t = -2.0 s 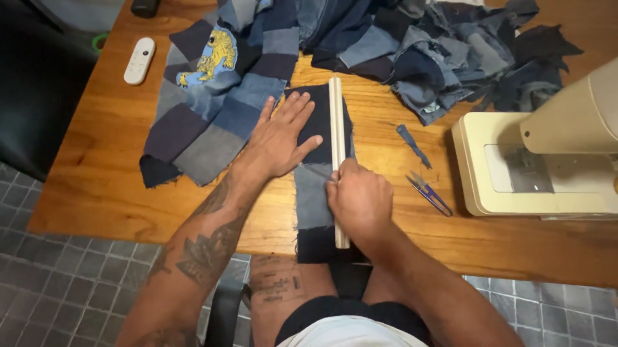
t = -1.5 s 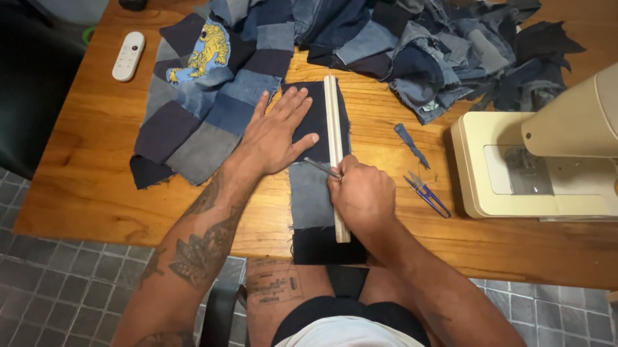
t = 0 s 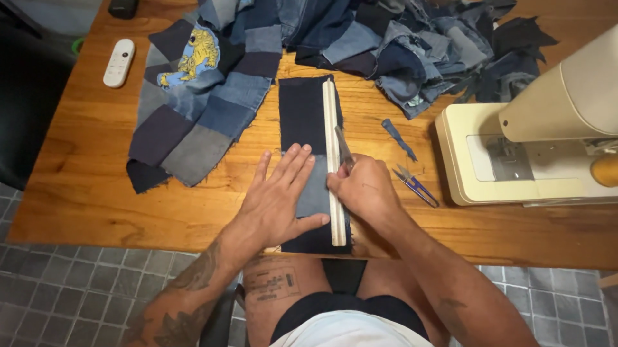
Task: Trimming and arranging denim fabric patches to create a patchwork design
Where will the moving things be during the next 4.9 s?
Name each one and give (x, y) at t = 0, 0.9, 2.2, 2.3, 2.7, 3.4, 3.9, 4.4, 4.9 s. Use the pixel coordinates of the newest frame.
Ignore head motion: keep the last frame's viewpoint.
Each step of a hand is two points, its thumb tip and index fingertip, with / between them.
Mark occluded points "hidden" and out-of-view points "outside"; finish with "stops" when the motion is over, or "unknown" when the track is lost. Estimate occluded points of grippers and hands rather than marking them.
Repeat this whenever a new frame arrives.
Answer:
three-panel denim strip: (313, 166) (313, 166) (282, 190) stops
white ruler: (334, 163) (381, 165) (390, 161) stops
blue-handled scissors: (347, 160) (392, 166) (388, 286) (383, 289) (348, 278) (335, 254) (351, 244) (360, 256) (366, 254)
left hand: (329, 222)/(312, 159) (333, 222)/(308, 157) (298, 239)/(314, 182) (303, 231)/(314, 183) (318, 213)/(313, 214) (309, 213)/(309, 216) (316, 224)/(317, 212) (347, 236)/(333, 208) (343, 231)/(340, 210)
right hand: (330, 179)/(339, 182) (377, 178)/(389, 182) (399, 318)/(383, 289) (394, 323)/(376, 299) (360, 307)/(338, 292) (334, 275)/(323, 268) (358, 268)/(339, 258) (366, 281)/(351, 270) (370, 284)/(359, 277)

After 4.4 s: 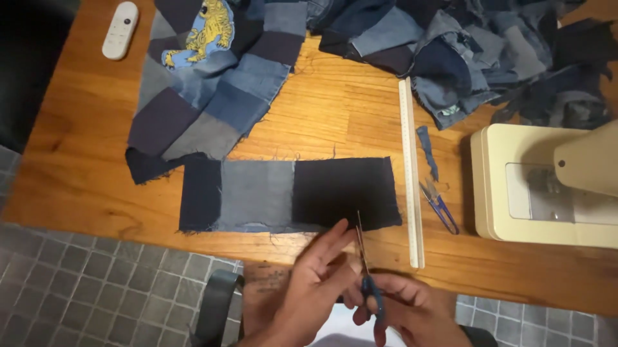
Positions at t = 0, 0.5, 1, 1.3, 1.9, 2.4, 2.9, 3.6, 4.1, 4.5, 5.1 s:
three-panel denim strip: (290, 195) (290, 195) (294, 191) (295, 191) (294, 193) (296, 194) (297, 193) (302, 194) stops
blue-handled scissors: (367, 274) (373, 273) (377, 277) (387, 280) (387, 279) (379, 285) (379, 281) (365, 249) (368, 252) (370, 252) (371, 248)
left hand: (357, 260)/(344, 221) (352, 250)/(351, 224) (355, 216)/(373, 224) (357, 209)/(369, 226) (360, 215)/(338, 232) (359, 215)/(348, 230) (357, 216)/(351, 227) (353, 219)/(361, 239) (351, 219)/(355, 242) (353, 220)/(346, 243) (354, 223)/(350, 249)
right hand: (370, 303)/(355, 287) (374, 307)/(363, 296) (378, 306)/(367, 301) (389, 306)/(375, 300) (396, 321)/(382, 310) (388, 328)/(372, 302) (383, 318)/(368, 302) (364, 273)/(349, 269) (367, 275)/(357, 276) (365, 278)/(354, 276) (367, 274)/(355, 270)

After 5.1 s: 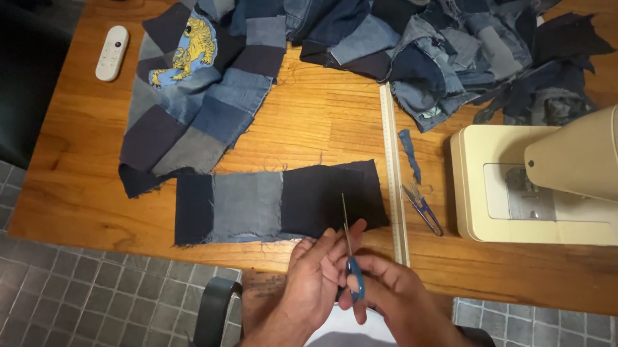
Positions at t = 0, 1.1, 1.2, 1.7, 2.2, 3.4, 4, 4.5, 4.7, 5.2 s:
three-panel denim strip: (281, 203) (276, 203) (276, 203) (276, 200) (274, 200) (288, 209) (277, 206) (279, 204) (274, 210) (271, 222)
blue-handled scissors: (351, 253) (346, 224) (346, 222) (346, 205) (345, 190) (428, 200) (356, 211) (389, 234) (378, 277) (358, 324)
navy denim offcut: hidden hidden hidden hidden hidden (394, 107) (357, 96) stops
left hand: (333, 229)/(329, 255) (331, 232)/(328, 252) (332, 232)/(343, 245) (333, 232)/(334, 248) (333, 232)/(339, 239) (371, 129)/(376, 104) (315, 242)/(309, 183) (343, 254)/(347, 204) (331, 273)/(341, 213) (332, 287)/(340, 247)
right hand: (346, 279)/(336, 275) (347, 251)/(338, 241) (344, 251)/(336, 239) (348, 238)/(336, 221) (344, 212)/(336, 201) (416, 235)/(410, 204) (353, 239)/(349, 218) (387, 255)/(374, 242) (377, 306)/(366, 297) outside/(353, 343)

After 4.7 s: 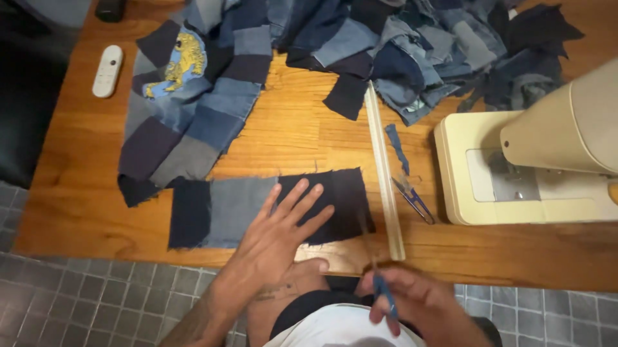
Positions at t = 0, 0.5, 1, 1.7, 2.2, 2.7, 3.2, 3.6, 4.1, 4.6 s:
three-panel denim strip: (269, 209) (269, 223) (269, 223) (268, 223) (269, 223) (268, 225) (268, 228) stops
blue-handled scissors: (376, 270) (360, 319) (348, 316) (343, 323) (337, 311) (336, 304) (335, 291) (336, 294) (337, 286) (339, 283)
left hand: (327, 265)/(334, 208) (332, 282)/(337, 242) (330, 272)/(330, 255) (334, 262)/(329, 262) (330, 259)/(328, 258) (330, 263)/(332, 264) (321, 277)/(329, 274) (324, 272)/(327, 273) (325, 283)/(331, 277) (328, 290)/(331, 277)
right hand: (377, 298)/(365, 290) outside/(356, 339) outside/(344, 324) outside/(334, 341) (329, 341)/(324, 330) (331, 336)/(325, 326) (331, 319)/(326, 309) (328, 326)/(324, 316) (332, 313)/(328, 306) (331, 311)/(329, 304)

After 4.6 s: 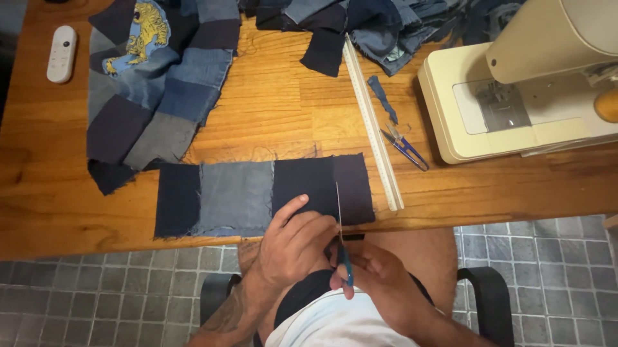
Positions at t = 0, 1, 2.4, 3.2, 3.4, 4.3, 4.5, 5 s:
three-panel denim strip: (265, 197) (267, 201) (272, 202) (274, 203) stops
blue-handled scissors: (342, 240) (346, 237) (356, 235) (354, 234) (354, 235) (355, 234) (355, 235) (348, 232)
left hand: (332, 241)/(333, 230) (329, 251)/(339, 236) (337, 253)/(333, 238) (226, 191)/(221, 185) (243, 192)/(227, 175) (301, 212)/(301, 189) (320, 183)/(323, 174) (336, 191)/(367, 154)
right hand: (337, 268)/(334, 264) (342, 265)/(337, 263) (353, 259)/(347, 253) (348, 259)/(343, 262) (349, 260)/(343, 258) (348, 257)/(342, 257) (346, 258)/(342, 258) (344, 259)/(341, 250)

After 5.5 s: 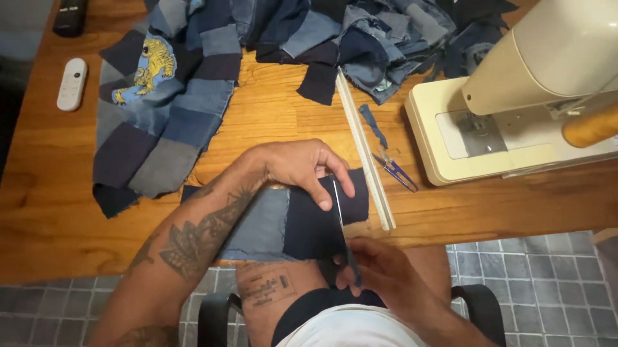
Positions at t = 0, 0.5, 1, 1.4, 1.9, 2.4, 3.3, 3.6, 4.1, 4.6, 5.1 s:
three-panel denim strip: (272, 222) (274, 221) (277, 225) (278, 227) (280, 228) (279, 230) (262, 193) (262, 192) (257, 197) (261, 194) (263, 198)
blue-handled scissors: (345, 239) (348, 238) (349, 237) (349, 229) (348, 214) (404, 222) (401, 209) (416, 199) (419, 192) (391, 192) (391, 192)
dark purple denim offcut: (354, 197) (357, 192) (358, 189) (360, 193) (363, 190) (319, 79) (305, 89) stops
left hand: (330, 210)/(350, 196) (331, 209)/(352, 189) (333, 213)/(355, 192) (333, 214)/(356, 193) (330, 213)/(356, 192) (309, 80)/(309, 66) (282, 196)/(289, 161) (310, 255)/(319, 200) (309, 283)/(318, 231) (258, 169)/(265, 156) (280, 186)/(285, 166)
right hand: (344, 273)/(336, 260) (347, 271)/(343, 251) (349, 263)/(341, 242) (350, 253)/(344, 233) (349, 239)/(343, 218) (393, 239)/(390, 216) (399, 248)/(400, 206) (429, 236)/(431, 203) (451, 227)/(446, 216) (412, 214)/(407, 197) (307, 191)/(306, 193)

